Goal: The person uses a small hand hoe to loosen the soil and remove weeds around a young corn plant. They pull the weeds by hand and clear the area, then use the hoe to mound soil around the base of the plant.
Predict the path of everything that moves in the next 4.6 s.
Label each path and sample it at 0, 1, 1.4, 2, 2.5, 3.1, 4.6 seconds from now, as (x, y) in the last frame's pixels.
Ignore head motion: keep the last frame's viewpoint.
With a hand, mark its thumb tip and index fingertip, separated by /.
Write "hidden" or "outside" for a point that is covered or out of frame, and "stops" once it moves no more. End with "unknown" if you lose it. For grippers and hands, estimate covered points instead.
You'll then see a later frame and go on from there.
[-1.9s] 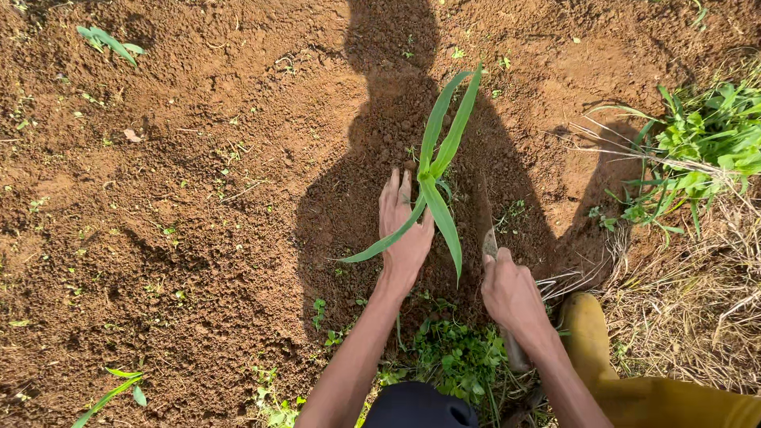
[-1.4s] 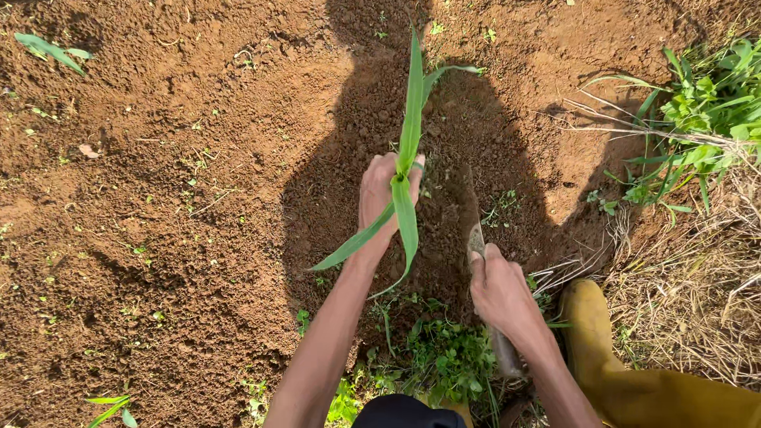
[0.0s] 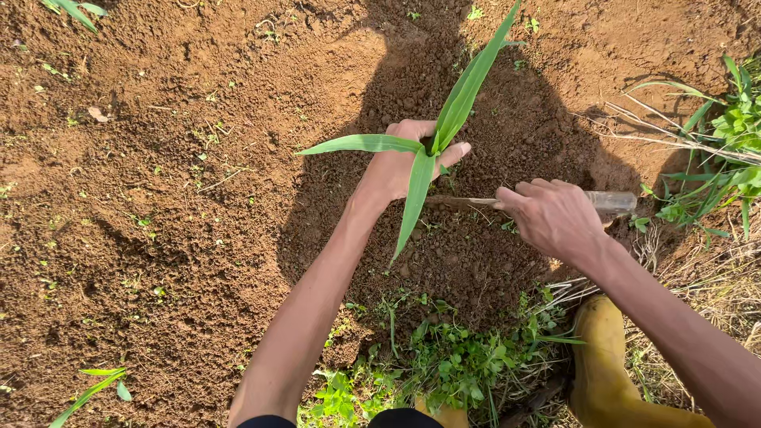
rusty wooden-handled weeding knife: (499, 203) (488, 210) (547, 191) (488, 116) (546, 124) (515, 131) (586, 202)
left hand: (462, 150)/(444, 164) (460, 165)/(442, 126) (417, 191)/(415, 154) (429, 148)/(435, 137) (448, 151)/(444, 157) (382, 305)/(385, 290) (522, 227)/(527, 219)
right hand: (514, 208)/(504, 203) (506, 216)/(496, 208) (556, 199)/(564, 204) (472, 166)/(475, 152) (521, 164)/(523, 160) (493, 174)/(496, 170) (586, 224)/(577, 237)

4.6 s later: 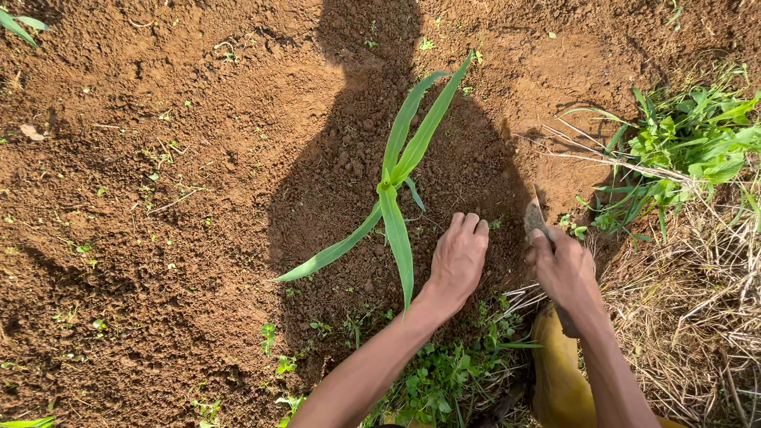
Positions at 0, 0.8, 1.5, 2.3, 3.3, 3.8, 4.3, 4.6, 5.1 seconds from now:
rusty wooden-handled weeding knife: (534, 216) (529, 204) (545, 181) (522, 116) (480, 147) (478, 89) (457, 115) (436, 39) (421, 114)
left hand: (480, 241)/(484, 234) (436, 252)/(437, 241) (420, 178)/(410, 186) (423, 192)/(417, 199) (416, 177)/(415, 169) (399, 168)/(398, 158) (404, 166)/(394, 163) (410, 177)/(409, 162) (394, 163)/(388, 163)
right hand: (535, 236)/(528, 249) (524, 219)/(527, 246) (547, 195)/(556, 213) (530, 131)/(543, 144) (493, 165)/(509, 170) (491, 97)/(507, 107) (468, 117)/(490, 119) (439, 53)/(474, 59) (434, 119)/(429, 114)

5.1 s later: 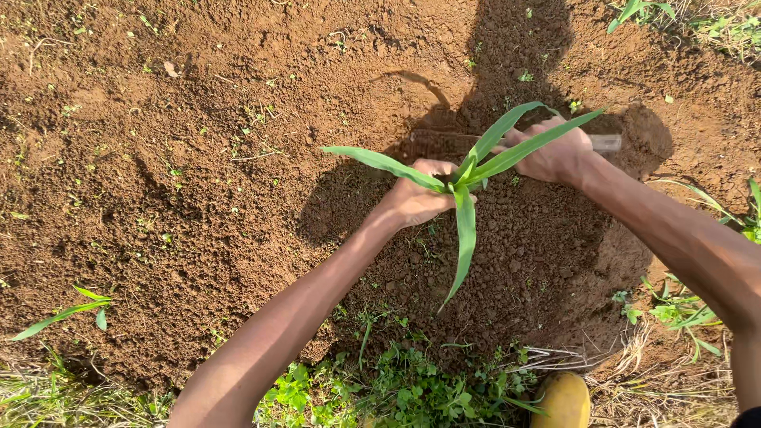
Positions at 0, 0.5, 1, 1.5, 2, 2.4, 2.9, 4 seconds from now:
rusty wooden-handled weeding knife: (499, 143) (464, 81) (463, 144) (416, 100) (420, 117) (431, 142) (478, 107) (492, 274)
left hand: (456, 181)/(451, 180) (471, 209)/(464, 201) (469, 202)/(463, 193) (445, 178)/(454, 177) (351, 138)/(359, 139) (364, 183)/(376, 177) (381, 205)/(377, 174) (473, 208)/(451, 189)
right hand: (510, 151)/(507, 145) (463, 87)/(491, 86) (460, 147)/(489, 141) (407, 98)/(441, 97) (413, 112)/(449, 114) (419, 141)/(452, 133) (477, 111)/(513, 115) (509, 289)/(515, 292)

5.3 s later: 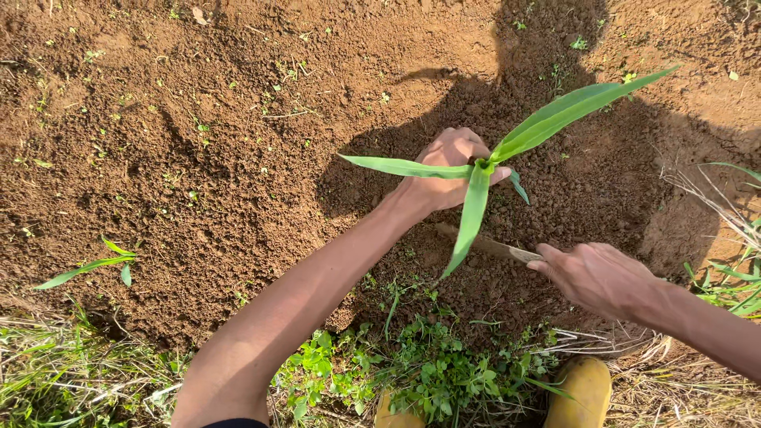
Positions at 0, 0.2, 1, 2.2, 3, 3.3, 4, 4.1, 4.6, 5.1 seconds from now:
rusty wooden-handled weeding knife: (524, 256) (541, 249) (541, 224) (547, 234) (592, 195) (576, 239) (571, 240) (560, 242) (525, 224) (523, 213)
left hand: (511, 170)/(486, 165) (512, 169)/(492, 160) (511, 169)/(494, 149) (486, 145)/(484, 147) (520, 159)/(505, 167) (517, 155)/(504, 167) (516, 163)/(497, 137) (513, 157)/(497, 139) (519, 162)/(511, 148) (521, 164)/(509, 147)
right hand: (544, 271)/(546, 266) (551, 264)/(568, 267) (549, 237)/(566, 242) (562, 246)/(580, 247) (598, 213)/(597, 229) (582, 257)/(582, 263) (581, 258)/(595, 266) (573, 257)/(585, 264) (540, 239)/(544, 242) (540, 228)/(544, 229)

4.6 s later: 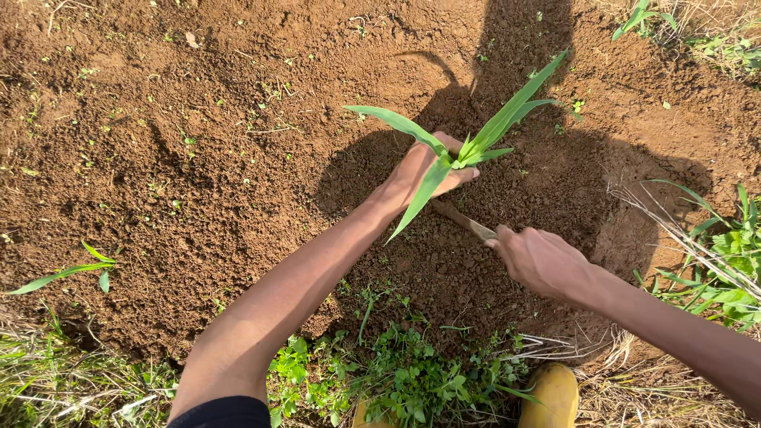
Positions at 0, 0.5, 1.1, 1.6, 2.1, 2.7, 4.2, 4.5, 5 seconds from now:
rusty wooden-handled weeding knife: (485, 233) (483, 223) (506, 229) (558, 226) (551, 159) (553, 151) (576, 206) (577, 143) (628, 109)
left hand: (474, 175)/(468, 164) (478, 178)/(468, 163) (464, 175)/(460, 166) (449, 148)/(454, 155) (414, 167)/(445, 146) (448, 170)/(448, 152) (449, 164)/(450, 148) (449, 165)/(450, 150) (442, 171)/(447, 148)
right hand: (498, 245)/(503, 250) (497, 236)/(503, 238) (521, 244)/(527, 249) (568, 237)/(591, 243) (557, 168)/(567, 186) (562, 165)/(571, 179) (587, 216)/(593, 233) (592, 155)/(596, 172) (639, 119)/(648, 155)

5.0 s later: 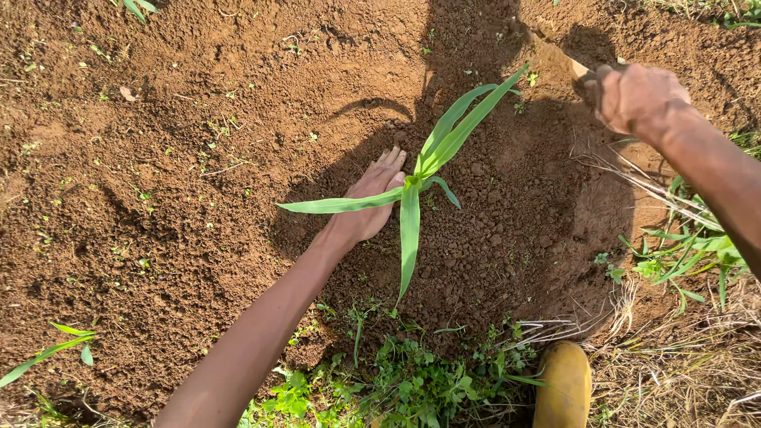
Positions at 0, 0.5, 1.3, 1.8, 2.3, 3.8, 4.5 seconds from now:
rusty wooden-handled weeding knife: (581, 73) (536, 190) (532, 216) (514, 234) (501, 237) (504, 244) (490, 241)
left hand: (401, 176)/(404, 150) (398, 187)/(402, 161) (430, 261)/(404, 215) (432, 178)/(423, 172) (442, 168)/(437, 175) (444, 179)/(443, 168) (442, 183)/(440, 173)
right hand: (595, 81)/(612, 116) (545, 198)/(554, 221) (546, 237)/(550, 248) (520, 261)/(524, 264) (513, 259)/(512, 258) (516, 252)/(530, 250) (499, 249)/(507, 247)

